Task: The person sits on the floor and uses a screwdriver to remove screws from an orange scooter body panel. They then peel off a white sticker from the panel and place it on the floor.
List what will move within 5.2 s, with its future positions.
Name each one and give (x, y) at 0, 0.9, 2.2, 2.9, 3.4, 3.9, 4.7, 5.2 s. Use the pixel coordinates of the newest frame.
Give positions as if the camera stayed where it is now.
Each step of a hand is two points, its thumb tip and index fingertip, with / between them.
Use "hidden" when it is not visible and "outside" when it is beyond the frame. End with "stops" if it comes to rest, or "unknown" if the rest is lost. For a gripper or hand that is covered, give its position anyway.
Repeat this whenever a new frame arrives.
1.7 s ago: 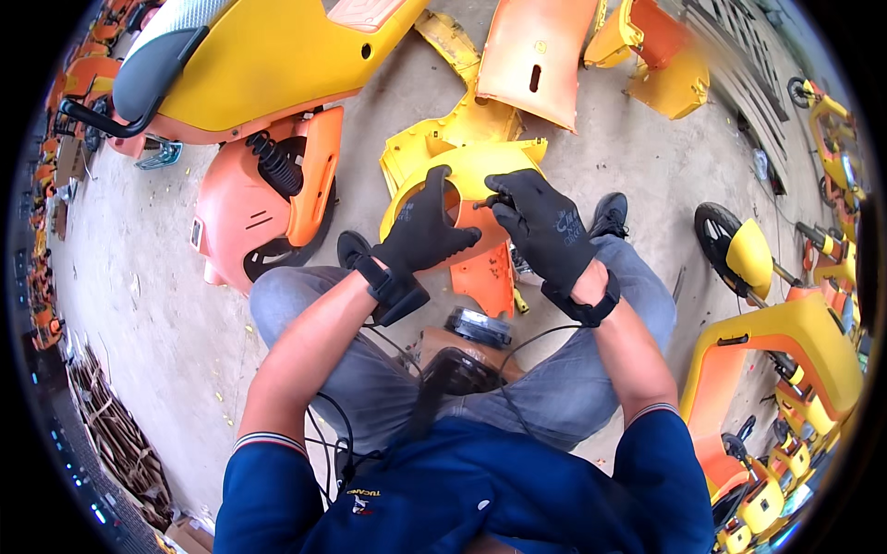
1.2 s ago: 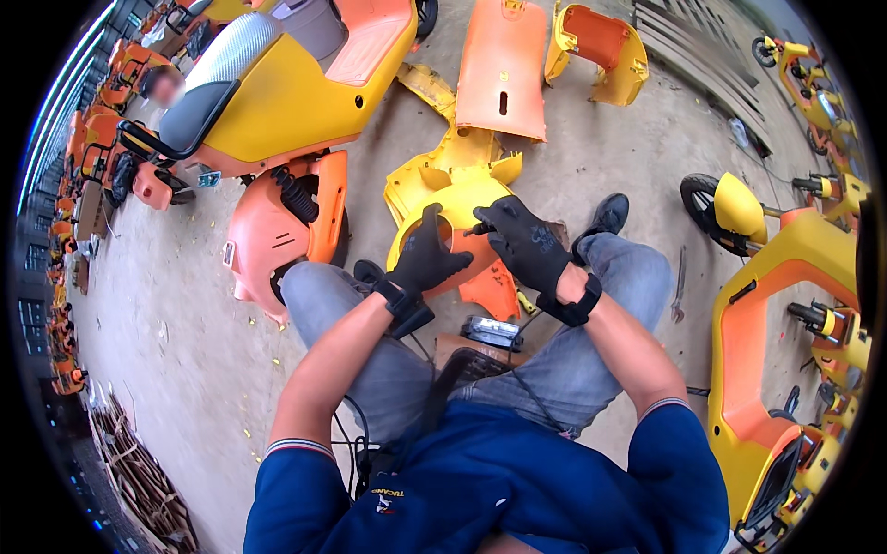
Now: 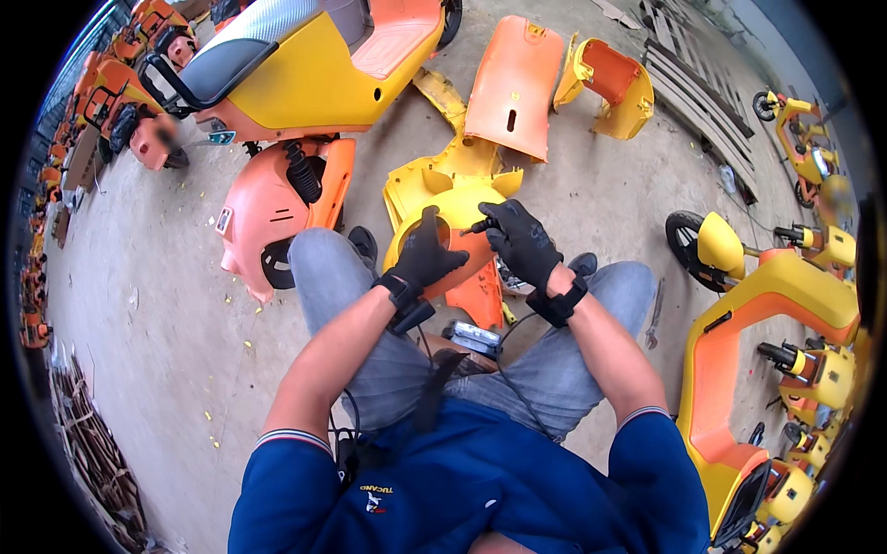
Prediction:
orange and yellow scooter handlebar cover: (452, 235) (449, 237) (450, 242) (448, 233) (455, 243) (459, 234) (423, 179) (427, 179)
small black-handled screwdriver: (480, 226) (469, 233) (470, 251) (466, 244) (476, 213) (521, 190) (503, 229) hidden
left hand: (462, 257)/(439, 214) (458, 261)/(434, 218) (456, 273)/(439, 223) (453, 263)/(436, 214) (444, 250)/(432, 220) (434, 231)/(423, 216) (365, 182)/(385, 176) (382, 191)/(387, 177)
right hand: (489, 235)/(487, 214) (485, 238)/(476, 221) (477, 256)/(482, 253) (472, 242)/(475, 250) (482, 208)/(483, 207) (532, 192)/(523, 188) (505, 225)/(496, 227) (495, 212)/(489, 221)

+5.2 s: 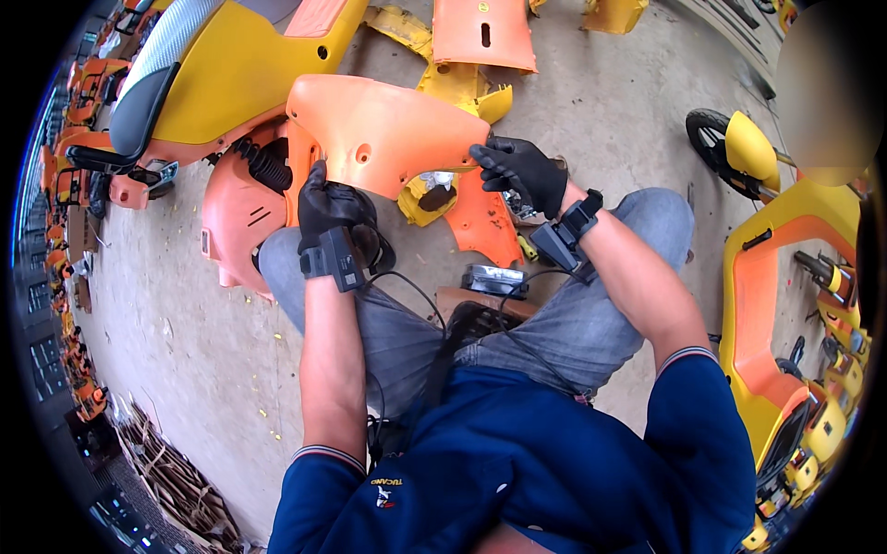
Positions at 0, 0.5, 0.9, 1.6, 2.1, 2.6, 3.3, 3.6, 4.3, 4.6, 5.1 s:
orange and yellow scooter handlebar cover: (385, 132) (403, 126) (421, 101) (402, 121) (406, 133) (395, 128) (395, 116) (394, 116) (373, 122) (376, 124) (385, 128)
left hand: (339, 162)/(342, 143) (332, 165)/(341, 148) (386, 152)/(403, 154) (346, 137)/(408, 130) (362, 141)/(415, 145) (350, 145)/(376, 139) (345, 142)/(377, 129) (355, 146)/(375, 132) (337, 149)/(349, 133) (340, 151)/(352, 138) (341, 157)/(358, 145)
right hand: (476, 149)/(474, 159) (488, 138)/(483, 146) (500, 123)/(494, 132) (483, 171)/(481, 128) (485, 162)/(485, 153) (482, 135)/(477, 145) (495, 124)/(489, 136) (494, 124)/(489, 135) (536, 99)/(526, 83) (546, 113)/(537, 114) (548, 185)/(548, 177)

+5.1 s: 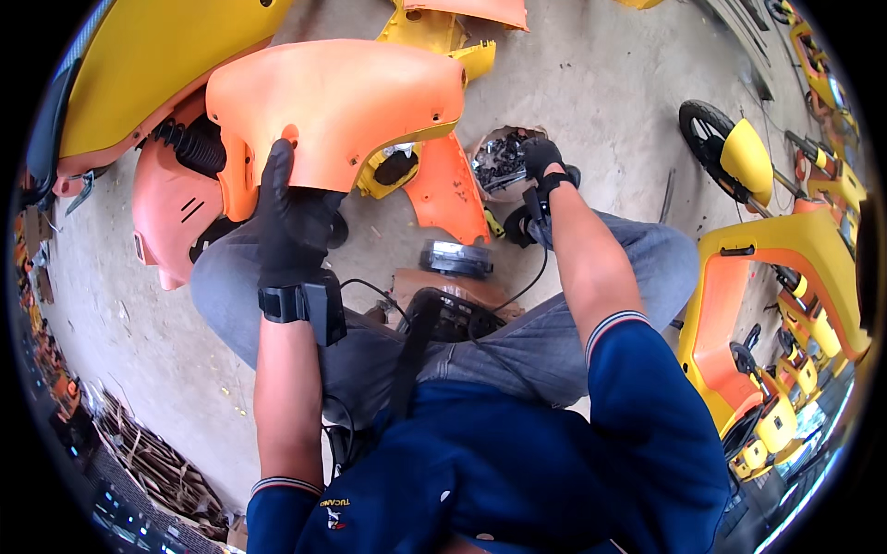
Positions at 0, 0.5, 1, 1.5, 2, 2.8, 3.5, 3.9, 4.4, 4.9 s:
orange and yellow scooter handlebar cover: (333, 105) (344, 131) (347, 142) (348, 141) (351, 139) (352, 136) (344, 100) (340, 98) (348, 97) (351, 96)
small black-handled screwdriver: hidden hidden hidden hidden hidden hidden hidden (511, 120) (429, 160) (414, 162)
left hand: (275, 151)/(299, 128) (272, 170)/(289, 154) (268, 177)/(292, 163) (269, 178)/(291, 164) (274, 174)/(293, 162) (274, 174)/(295, 157) (302, 138)/(322, 120) (305, 137)/(323, 116) stops
right hand: (519, 153)/(520, 144) (483, 160)/(488, 159) (477, 162)/(488, 158) (482, 154)/(487, 151) (494, 152)/(501, 146) (488, 168)/(488, 164) (545, 93)/(543, 89) (488, 135)/(485, 130) (404, 177)/(405, 162) (391, 178)/(392, 164)

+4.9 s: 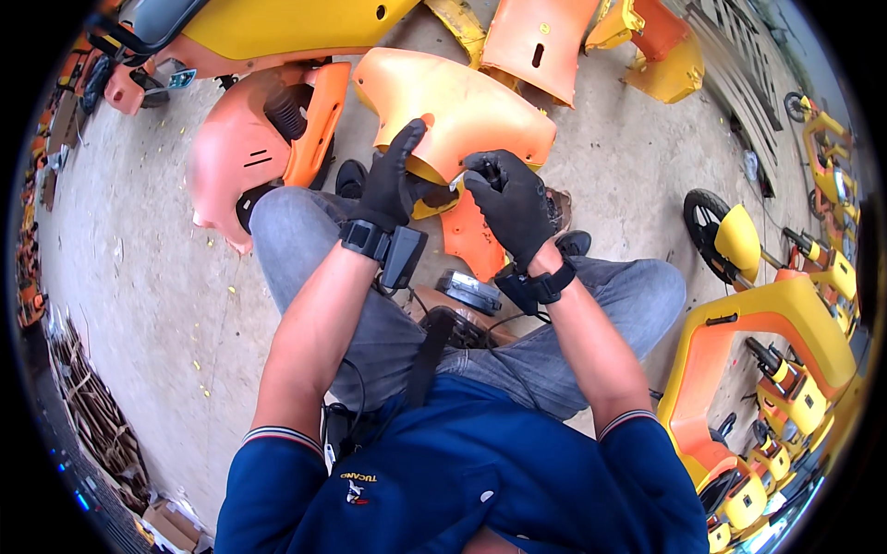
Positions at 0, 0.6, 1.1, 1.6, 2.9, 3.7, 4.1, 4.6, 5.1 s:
small black-handled screwdriver: (492, 173) hidden hidden hidden hidden hidden hidden (497, 189) (492, 191)
right hand: (473, 179)/(474, 171) (471, 180)/(476, 168) (475, 181)/(478, 174) (473, 180)/(479, 176) (468, 174)/(467, 184) (467, 177)/(474, 188) (468, 180)/(471, 188) (484, 197)/(480, 181) (482, 199)/(479, 186)

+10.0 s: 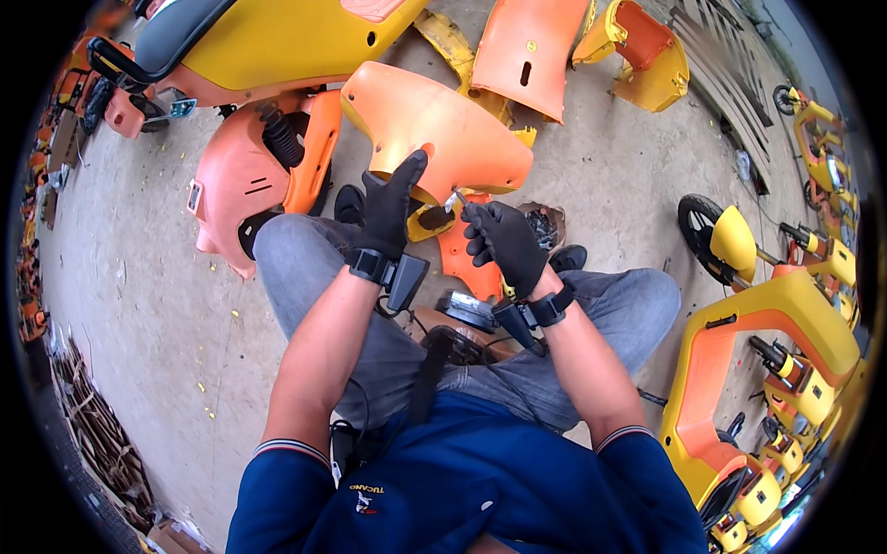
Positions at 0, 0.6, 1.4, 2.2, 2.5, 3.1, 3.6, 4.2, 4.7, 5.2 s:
orange and yellow scooter handlebar cover: (435, 132) (434, 131) (435, 132) (439, 133) (436, 134) (434, 133) (445, 139) (453, 140) (459, 135) (451, 132)
left hand: (421, 159)/(416, 151) (419, 159)/(411, 150) (417, 159)/(410, 147) (426, 163)/(417, 152) (418, 160)/(413, 149) (403, 153)/(410, 147) (398, 148)/(420, 143) (400, 146)/(428, 142) (410, 149)/(429, 140) (400, 145)/(421, 137)
right hand: (470, 214)/(472, 220) (468, 215)/(466, 223) (465, 214)/(472, 214) (469, 210)/(462, 219) (467, 213)/(457, 219) (544, 173)/(533, 182) (532, 168)/(525, 171) (527, 173)/(529, 180) (535, 168)/(533, 171) (522, 178)/(519, 174)

